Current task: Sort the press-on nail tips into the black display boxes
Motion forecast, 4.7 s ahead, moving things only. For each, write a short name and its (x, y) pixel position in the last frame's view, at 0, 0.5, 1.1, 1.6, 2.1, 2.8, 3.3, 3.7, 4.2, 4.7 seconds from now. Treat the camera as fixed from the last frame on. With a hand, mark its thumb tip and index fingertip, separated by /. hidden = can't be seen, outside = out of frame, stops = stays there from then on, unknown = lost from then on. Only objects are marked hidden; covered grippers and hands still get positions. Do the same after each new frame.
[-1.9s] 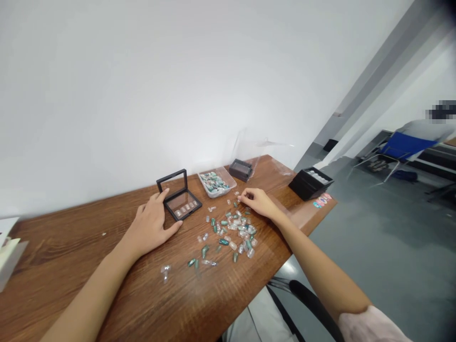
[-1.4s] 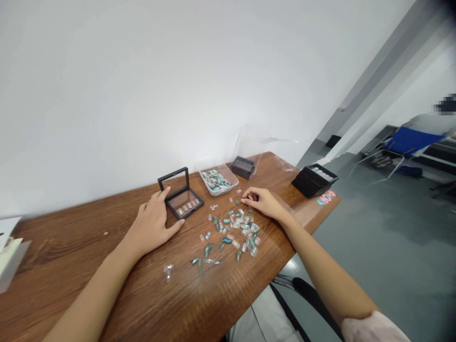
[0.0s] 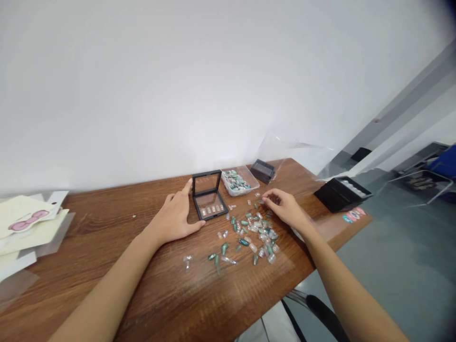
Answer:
pale pink nail tip: hidden hidden (266, 207) (263, 204) (208, 207) (201, 201) stops
right hand: (263, 197)/(263, 199) (261, 201)/(262, 202) (267, 208)/(266, 204) (263, 206)/(264, 203) (210, 210)/(209, 207) (202, 205)/(201, 201) (217, 226)/(216, 224) (232, 220)/(229, 221) (223, 233)/(223, 230) (216, 228)/(217, 231)

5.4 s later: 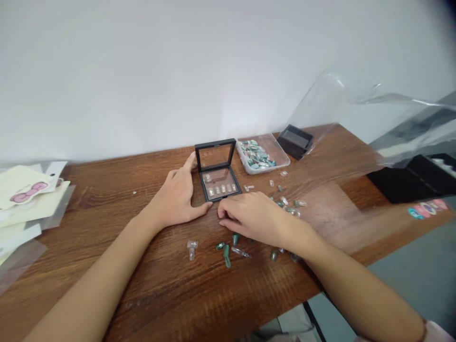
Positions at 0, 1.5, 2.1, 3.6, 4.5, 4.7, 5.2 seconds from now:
pale pink nail tip: (220, 220) (233, 205) (230, 206) (236, 184) stops
left hand: (212, 204)/(204, 155) (213, 205)/(204, 156) (213, 205)/(204, 155) (214, 214)/(207, 161) stops
right hand: (224, 220)/(224, 219) (241, 201)/(237, 200) (234, 207)/(233, 206) (239, 185)/(238, 183) (278, 216)/(262, 215) (277, 233)/(263, 230) (278, 223)/(277, 227)

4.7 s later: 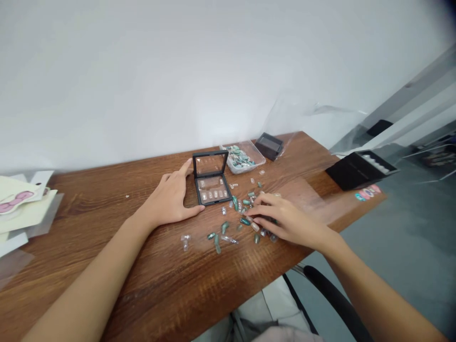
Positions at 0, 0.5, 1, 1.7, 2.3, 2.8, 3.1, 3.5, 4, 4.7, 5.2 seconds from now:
pale pink nail tip: hidden hidden (244, 191) (227, 181) (214, 180) stops
pale pink nail tip: hidden hidden hidden hidden hidden hidden (231, 185) (216, 182) (213, 180) (210, 181) (210, 181)
right hand: (258, 218)/(246, 218) (258, 210)/(258, 214) (247, 191)/(245, 191) (230, 184)/(228, 183) (218, 182)/(216, 180) (236, 184)/(232, 182) (234, 186)/(232, 186) (221, 183)/(220, 181) (218, 182)/(216, 179) (233, 185)/(242, 189) (238, 187)/(235, 186)

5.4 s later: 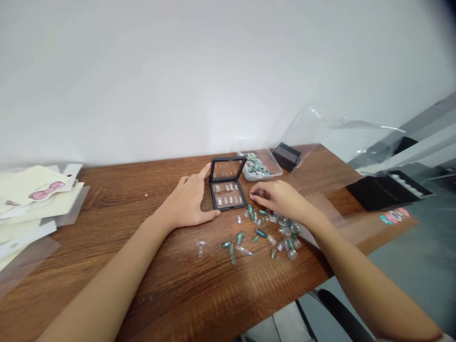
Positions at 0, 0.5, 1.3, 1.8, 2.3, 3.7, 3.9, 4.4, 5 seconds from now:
black hinged display box: (228, 187) (228, 187) (228, 187) (225, 187) (224, 188) (218, 183) (225, 184) (226, 202) outside
pale pink nail tip: (252, 195) (227, 187) (223, 189) hidden hidden hidden hidden hidden hidden
left hand: (219, 212)/(213, 165) (219, 211)/(213, 164) (219, 212)/(212, 161) (219, 209)/(208, 160) (216, 206)/(211, 167) (214, 200)/(210, 166) (214, 202)/(213, 166) unknown
right hand: (254, 196)/(252, 195) (230, 188)/(228, 186) (235, 172)/(232, 172) (239, 172)/(229, 164) (236, 189)/(231, 190) (230, 200)/(224, 185) (233, 200)/(227, 173) (233, 223)/(229, 173) (435, 206)/outside

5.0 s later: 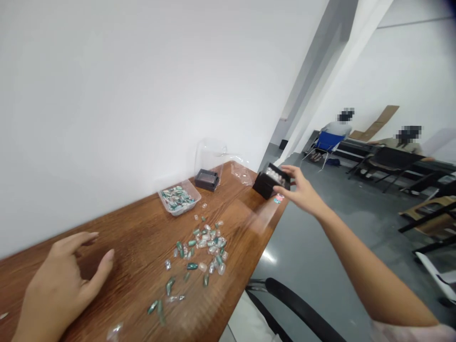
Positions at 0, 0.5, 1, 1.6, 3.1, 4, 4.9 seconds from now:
black hinged display box: (207, 178) (207, 178) (207, 178) (207, 178) (207, 177) (216, 217) (133, 241)
left hand: (110, 250)/(99, 231) (113, 249)/(109, 237) (114, 251)/(111, 240) (114, 250)/(111, 241) (116, 248)/(114, 240) (115, 246)/(115, 240) (136, 254)/(93, 225)
right hand: (273, 188)/(279, 169) (275, 177)/(283, 166) (270, 178)/(279, 166) (270, 179)/(279, 166) (211, 187)/(214, 180) (223, 225)/(236, 214) (144, 254)/(159, 228)

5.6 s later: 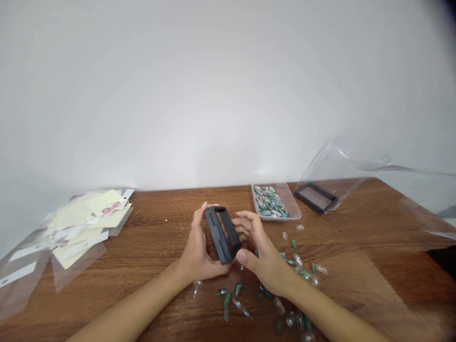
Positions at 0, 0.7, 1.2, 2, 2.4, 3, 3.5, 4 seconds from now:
black hinged display box: (223, 234) (227, 236) stops
left hand: (232, 256)/(202, 204) (215, 218)/(237, 222) (229, 248)/(223, 204) (232, 246)/(221, 205) (233, 245)/(221, 206) (233, 244)/(221, 207) (231, 244)/(221, 207) (224, 236)/(218, 205)
right hand: (233, 249)/(237, 216) (228, 262)/(235, 212) (230, 248)/(242, 210) (233, 249)/(239, 211) (234, 251)/(241, 214) (234, 251)/(248, 226) (234, 250)/(248, 229) (234, 241)/(250, 224)

